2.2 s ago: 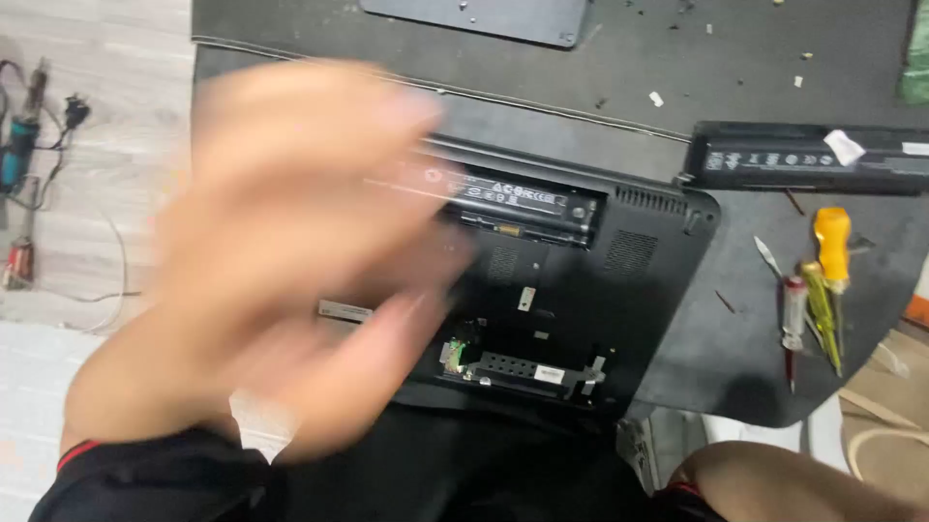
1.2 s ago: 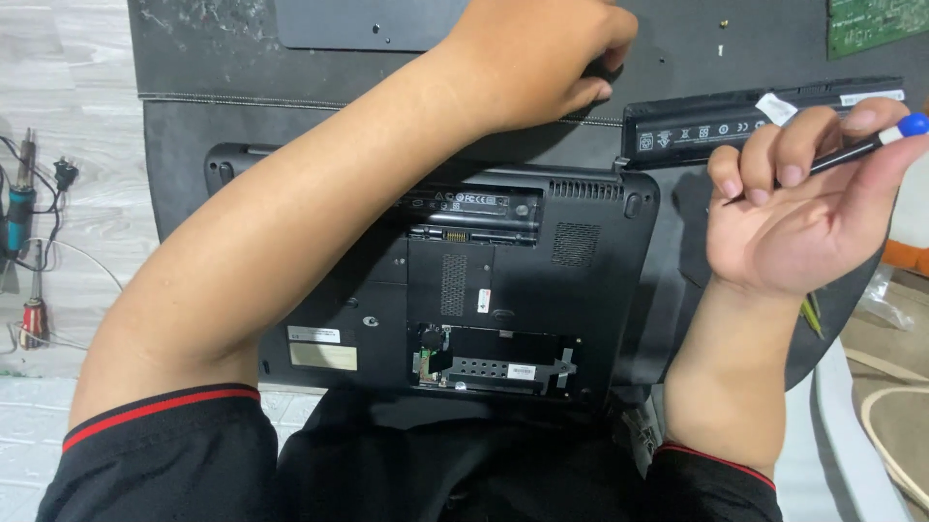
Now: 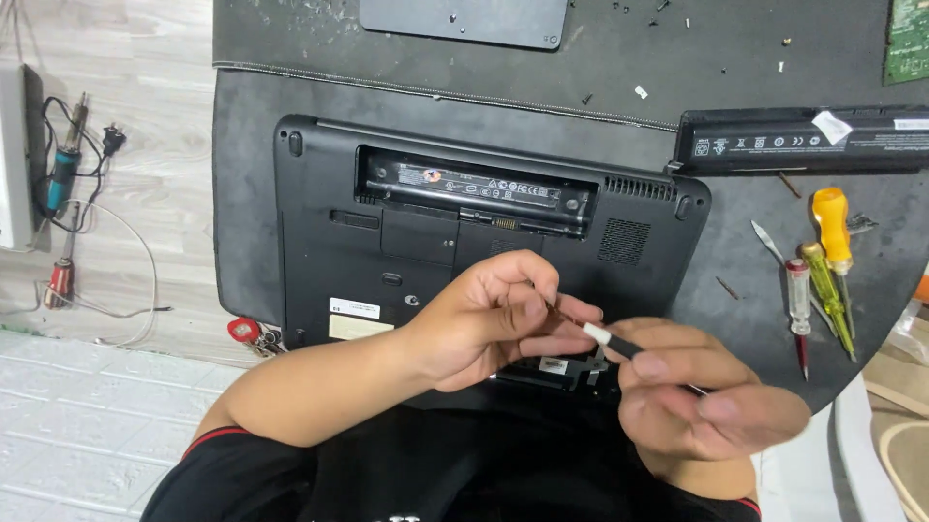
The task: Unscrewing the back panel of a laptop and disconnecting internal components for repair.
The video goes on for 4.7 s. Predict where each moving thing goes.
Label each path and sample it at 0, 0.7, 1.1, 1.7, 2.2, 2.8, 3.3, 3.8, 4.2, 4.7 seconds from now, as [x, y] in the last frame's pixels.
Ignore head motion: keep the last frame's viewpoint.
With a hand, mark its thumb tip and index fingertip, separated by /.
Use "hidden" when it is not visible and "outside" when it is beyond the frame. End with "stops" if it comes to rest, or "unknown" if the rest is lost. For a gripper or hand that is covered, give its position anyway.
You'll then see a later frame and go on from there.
black precision screwdriver with blue cap: [656, 365] [638, 361] [633, 358] [643, 366] [672, 356] [622, 210] [607, 208] [599, 209] [593, 213] [561, 204]
tiny screw: [553, 304] [546, 300] [543, 300] [558, 324] [582, 326] [553, 200] [549, 196] [547, 193] [547, 193] hidden
left hand: [545, 307]/[548, 306] [541, 300]/[547, 297] [540, 298]/[545, 292] [555, 329]/[553, 315] [558, 337]/[559, 275] [532, 288]/[518, 212] stops
right hand: [683, 395]/[717, 402] [651, 386]/[687, 388] [635, 387]/[670, 391] [663, 391]/[682, 388] [743, 390]/[740, 381] [624, 208]/[644, 198] [602, 202]/[613, 196] [590, 204]/[602, 200] [587, 207]/[591, 207] [571, 203]/[549, 214]

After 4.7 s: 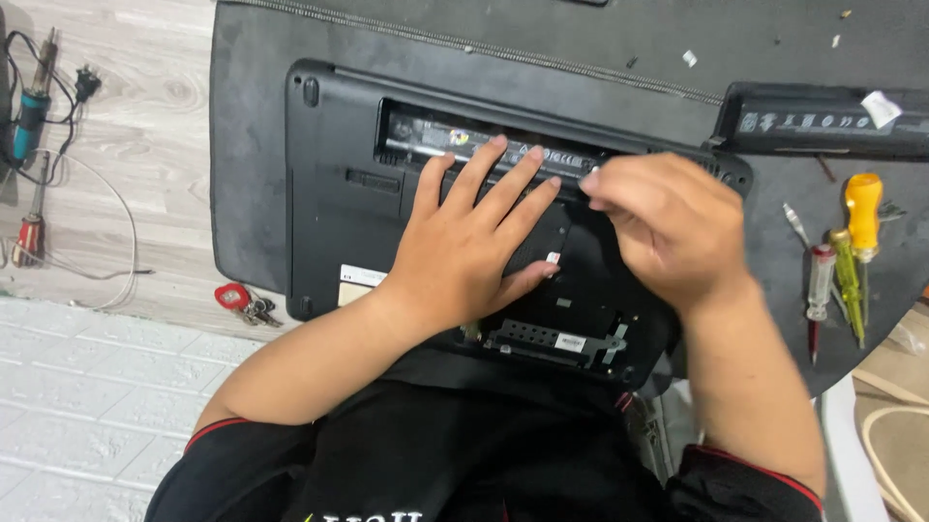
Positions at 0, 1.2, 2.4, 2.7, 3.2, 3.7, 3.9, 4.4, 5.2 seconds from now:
black precision screwdriver with blue cap: [602, 174] [618, 164] [617, 165] [616, 165] [622, 167] [625, 173] [616, 177] [653, 160] [849, 120]
left hand: [556, 263]/[553, 182] [622, 184]/[599, 161] [600, 167]/[593, 169] [600, 178]/[604, 167] [607, 180]/[610, 162] [608, 182]/[610, 166] [608, 170]/[614, 168] [573, 94]/[623, 90] [530, 101]/[573, 89]
right hand: [612, 174]/[590, 185] [596, 164]/[673, 184] [599, 176]/[598, 135] [558, 198]/[700, 207] [559, 212]/[702, 195] [574, 199]/[712, 207] [638, 155]/[631, 162] [656, 158]/[709, 145] outside/[903, 95]

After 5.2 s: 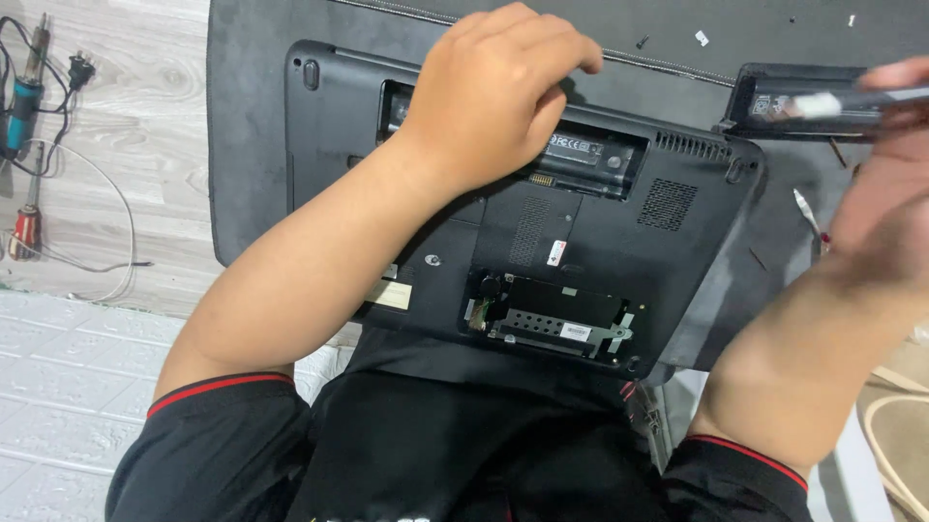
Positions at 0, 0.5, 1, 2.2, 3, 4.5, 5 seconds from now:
black precision screwdriver with blue cap: [864, 101] [912, 12] [858, 22] hidden [732, 129] [694, 164] [662, 195]
tiny screw: hidden hidden hidden [602, 124] [612, 120] [620, 100] [623, 123]
left hand: [539, 82]/[584, 68] [538, 88]/[562, 88] [540, 87]/[564, 86] [595, 132]/[613, 108] [599, 122]/[601, 114] [615, 106]/[616, 100] [618, 122]/[623, 120]
right hand: outside/[919, 75] [838, 27]/[847, 8] [798, 23]/[799, 32] [618, 97]/[616, 111] [730, 119]/[714, 95] [718, 190]/[713, 198] [669, 269]/[633, 260]

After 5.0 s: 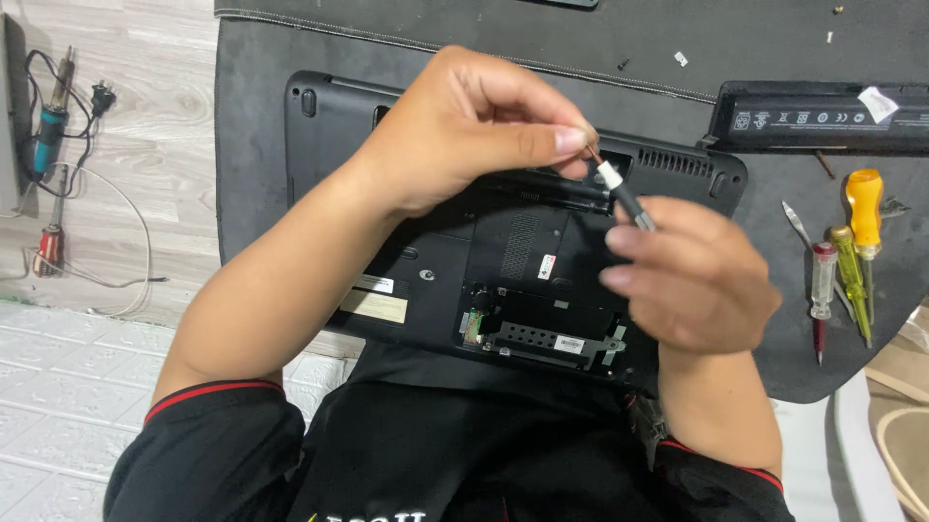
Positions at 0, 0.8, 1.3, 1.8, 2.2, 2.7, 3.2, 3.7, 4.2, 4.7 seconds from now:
black precision screwdriver with blue cap: [633, 210] [642, 310] [659, 287] [541, 149] [496, 142] [494, 146] [424, 152] [447, 138] [469, 125] [491, 113]
tiny screw: [588, 144] [563, 258] [567, 229] hidden hidden hidden hidden hidden hidden hidden
left hand: [582, 144]/[589, 141] [557, 268]/[577, 244] [503, 227]/[523, 172] [458, 218]/[430, 121] [455, 220]/[427, 130] [457, 220]/[425, 147] [460, 218]/[428, 154] [451, 197]/[430, 146] [419, 155]/[433, 146] [406, 144]/[435, 141]
right hand: [640, 281]/[610, 273] [665, 372]/[675, 365] [682, 360]/[691, 340] [546, 135]/[537, 142] [506, 132]/[498, 138] [502, 140]/[492, 147] [470, 169]/[411, 135] [435, 132]/[492, 142] [474, 129]/[450, 135] [495, 123]/[484, 79]

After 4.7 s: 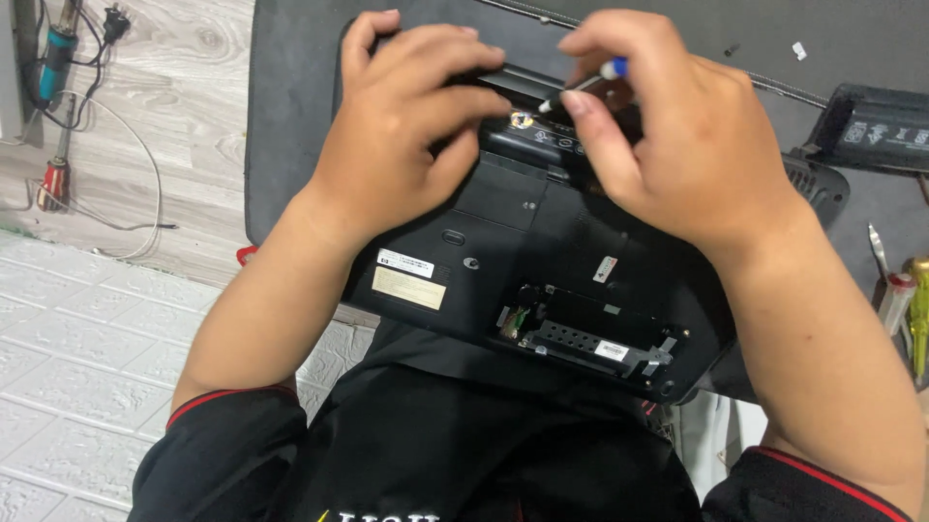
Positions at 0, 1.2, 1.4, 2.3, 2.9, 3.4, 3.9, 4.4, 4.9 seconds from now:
black precision screwdriver with blue cap: [578, 87] [605, 120] [574, 131] [546, 154] [511, 152] [707, 222] [716, 241] [875, 197] [784, 237]
left hand: [468, 113]/[504, 114] [403, 105]/[416, 57] [410, 111]/[420, 60] [408, 114]/[414, 61] [400, 105]/[412, 65] [674, 191]/[680, 184] [637, 207]/[646, 194] [664, 156]/[662, 167] [660, 161]/[659, 168]
right hand: [579, 100]/[579, 44] [601, 129]/[616, 100] [586, 133]/[596, 131] [544, 123]/[567, 158] [527, 120]/[539, 144] [733, 154]/[708, 173] [686, 162]/[659, 195] outside/[911, 164] [861, 305]/[807, 255]

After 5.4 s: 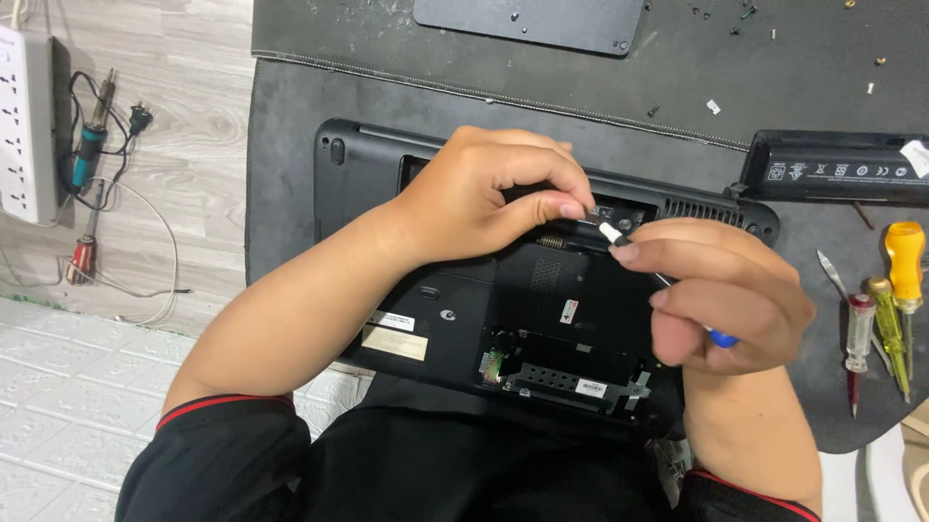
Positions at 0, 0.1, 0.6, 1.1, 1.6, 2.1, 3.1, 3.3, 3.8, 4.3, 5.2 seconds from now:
black precision screwdriver with blue cap: [658, 276] [655, 267] [667, 225] [692, 191] [688, 197] [562, 203] [509, 193] [504, 193] hidden hidden hidden
tiny screw: [584, 216] [587, 202] [580, 172] [583, 163] [573, 167] hidden hidden hidden hidden hidden hidden
left hand: [583, 203]/[583, 210] [580, 192]/[579, 198] [569, 163]/[569, 171] [579, 171]/[580, 152] [589, 192]/[585, 138] [456, 263]/[443, 206] [464, 263]/[443, 193] [461, 264]/[443, 193] [462, 262]/[445, 192] [460, 261]/[446, 196] [473, 184]/[471, 184]
right hand: [675, 345]/[663, 298] [662, 333]/[660, 290] [697, 257]/[656, 241] [719, 211]/[736, 190] [721, 221]/[741, 204] [563, 205]/[579, 183] [505, 204]/[519, 173] [501, 204]/[509, 176] [496, 198]/[466, 201] [460, 188]/[423, 192] [486, 158]/[490, 176]

